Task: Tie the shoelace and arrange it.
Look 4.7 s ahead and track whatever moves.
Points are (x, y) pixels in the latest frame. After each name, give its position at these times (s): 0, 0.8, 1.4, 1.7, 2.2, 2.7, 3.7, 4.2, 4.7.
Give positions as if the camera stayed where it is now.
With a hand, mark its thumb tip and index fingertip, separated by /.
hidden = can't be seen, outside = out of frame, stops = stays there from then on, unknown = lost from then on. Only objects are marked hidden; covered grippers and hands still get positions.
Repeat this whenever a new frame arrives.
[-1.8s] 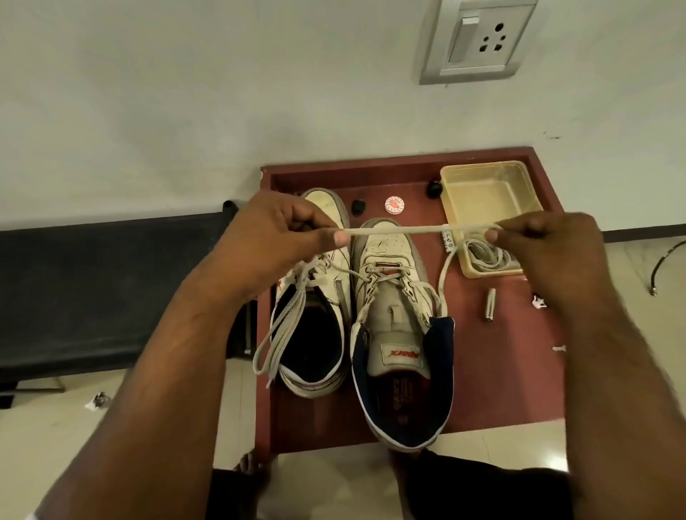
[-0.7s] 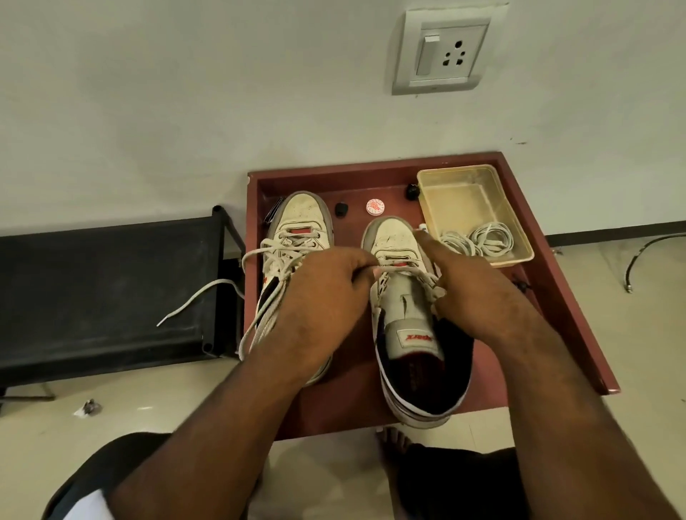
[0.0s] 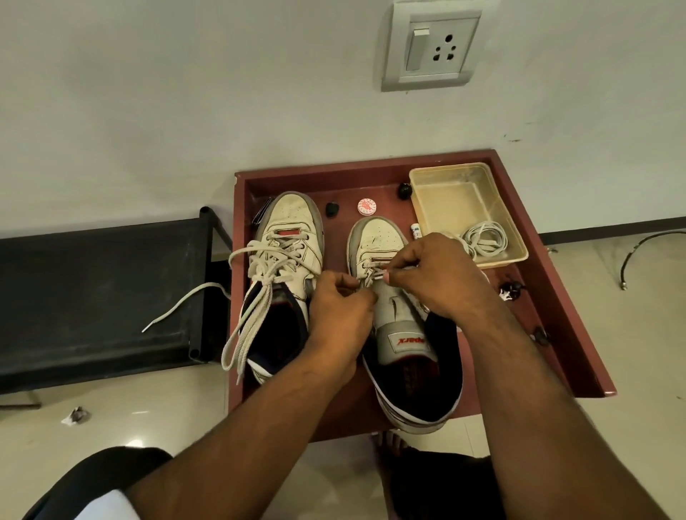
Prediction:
white sneaker with navy lining: (405, 322) (403, 323) (405, 323) (404, 326) (403, 329) (388, 323) stops
white shoelace: (377, 274) (369, 277) (369, 277) (365, 282) (370, 279) (320, 258) (303, 260) (352, 277) (324, 278)
left hand: (371, 292)/(361, 281) (362, 294)/(374, 281) (360, 284)/(372, 282) (348, 282)/(359, 283) (352, 284)/(374, 237) (212, 202)/(221, 191) (191, 213)/(187, 212) (338, 278)/(335, 276) (249, 237)/(266, 217)
right hand: (385, 274)/(384, 274) (378, 282)/(376, 283) (371, 283)/(371, 285) (369, 291)/(366, 288) (368, 293)/(375, 295) (361, 287)/(364, 287) (359, 282)/(359, 281) (359, 282)/(365, 281) (362, 289)/(353, 271)

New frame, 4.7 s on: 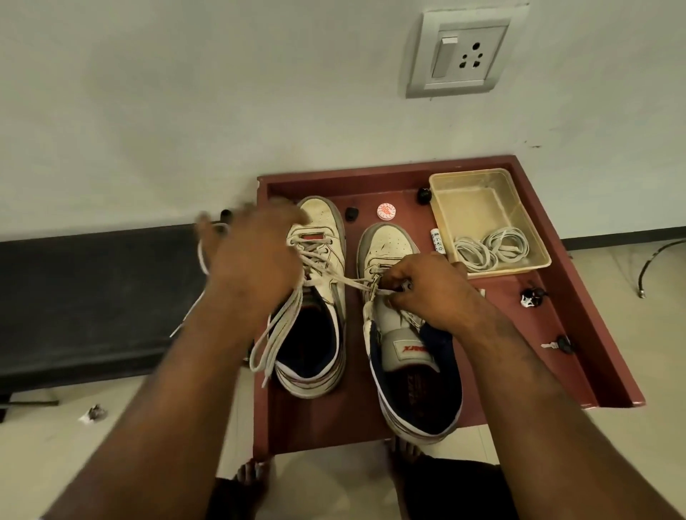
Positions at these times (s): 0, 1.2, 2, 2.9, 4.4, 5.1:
white shoelace: (348, 282) (366, 284) (361, 231) (409, 240) (390, 283) (403, 288)
left hand: (276, 241)/(292, 221) (319, 269)/(336, 246) (396, 177)/(408, 139) (414, 224)/(417, 212) (401, 263)/(386, 275) (392, 282)/(387, 282)
right hand: (384, 294)/(375, 276) (392, 290)/(410, 293) (359, 282)/(336, 256) (414, 240)/(409, 252) (377, 303)/(409, 301) (410, 290)/(408, 289)

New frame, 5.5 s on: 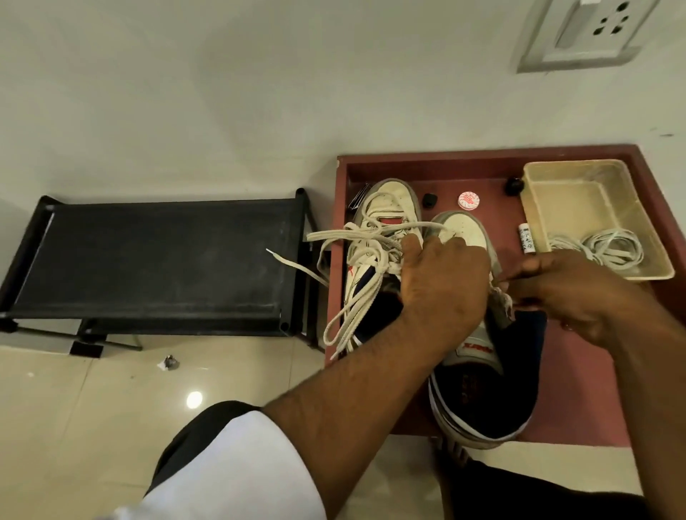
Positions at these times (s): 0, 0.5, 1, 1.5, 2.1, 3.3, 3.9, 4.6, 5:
white shoelace: (496, 284) (526, 279) (581, 238) (548, 294) (569, 305) (498, 288) (458, 280) (494, 277) (593, 229)
left hand: (476, 279)/(470, 271) (475, 282)/(470, 269) (471, 280)/(470, 268) (480, 286)/(469, 272) (480, 286)/(468, 272) (463, 282)/(478, 215) (360, 202)/(380, 201) (415, 251)/(421, 249) (496, 250)/(516, 252)
right hand: (497, 291)/(495, 289) (556, 222)/(551, 221) (647, 193)/(680, 181) (578, 308)/(585, 317) (603, 325)/(620, 337) (506, 299)/(506, 290) (529, 303)/(514, 300) (540, 293)/(516, 295) (629, 235)/(618, 194)

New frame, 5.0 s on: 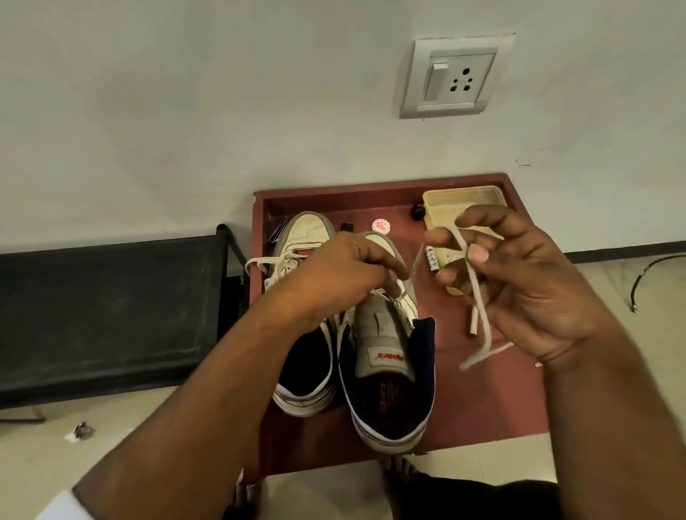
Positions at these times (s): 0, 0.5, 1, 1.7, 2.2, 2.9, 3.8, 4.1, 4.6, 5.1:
white shoelace: (456, 252) (404, 258) (394, 281) (392, 281) (370, 291) (361, 302) (327, 291) (362, 295) stops
left hand: (392, 274)/(409, 274) (360, 252)/(355, 268) (362, 278)/(355, 279) (379, 272)/(381, 255) (352, 293)/(368, 240) (348, 305)/(357, 257) (235, 255)/(251, 250) (344, 295)/(353, 285) (342, 295)/(357, 283) (341, 294)/(347, 277)
right hand: (471, 257)/(459, 224) (463, 252)/(466, 232) (427, 304)/(420, 240) (391, 297)/(380, 259) (377, 297)/(372, 293) (365, 305)/(371, 314) (362, 310)/(358, 307) (361, 307)/(360, 302) (363, 308)/(361, 301) (372, 303)/(366, 292)

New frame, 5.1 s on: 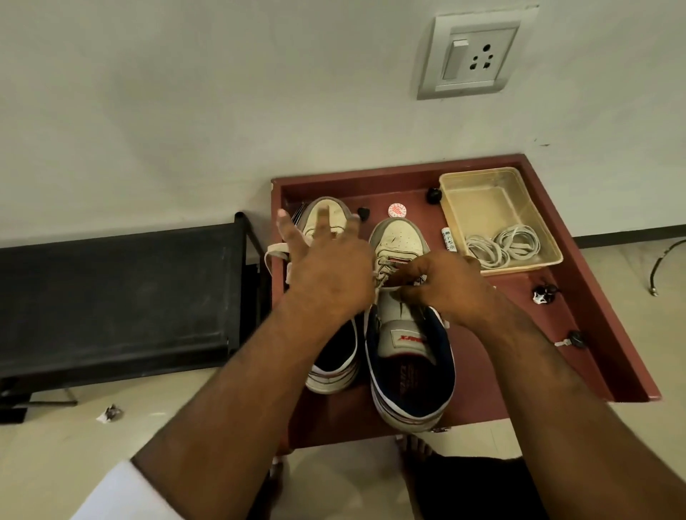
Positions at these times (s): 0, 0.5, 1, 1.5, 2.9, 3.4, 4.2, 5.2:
white shoelace: (382, 276) (386, 277) (383, 276) (374, 276) (390, 273) (420, 230) (395, 220) (413, 255)
left hand: (361, 276)/(367, 260) (364, 283)/(373, 275) (345, 264)/(371, 248) (319, 243)/(302, 246) (380, 245)/(367, 198) (449, 197)/(429, 230) (340, 221)/(334, 214) (402, 256)/(403, 255)
right hand: (392, 285)/(385, 274) (393, 287)/(389, 279) (407, 290)/(406, 270) (408, 288)/(402, 275) (404, 280)/(406, 280) (423, 229)/(417, 226) (468, 232)/(457, 232) (430, 250)/(435, 254)

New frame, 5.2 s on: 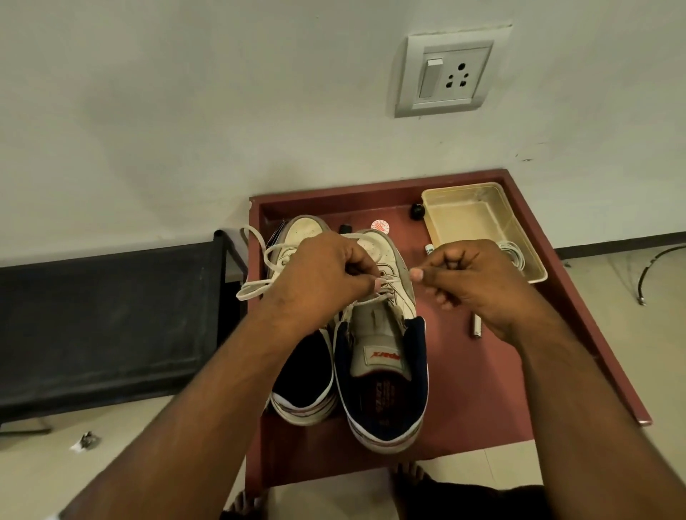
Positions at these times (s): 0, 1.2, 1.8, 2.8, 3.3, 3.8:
white shoelace: (390, 279) (396, 292) (398, 297) (421, 314) (455, 326) (471, 325)
left hand: (379, 280)/(380, 279) (390, 284)/(389, 287) (395, 284)/(393, 288) (386, 303)/(405, 280) (407, 317)/(410, 311) (379, 300)/(395, 295)
right hand: (408, 274)/(414, 277) (421, 318)/(405, 299) (422, 316)/(407, 301) (436, 306)/(431, 297) (484, 337)/(480, 331) (521, 351)/(522, 349)

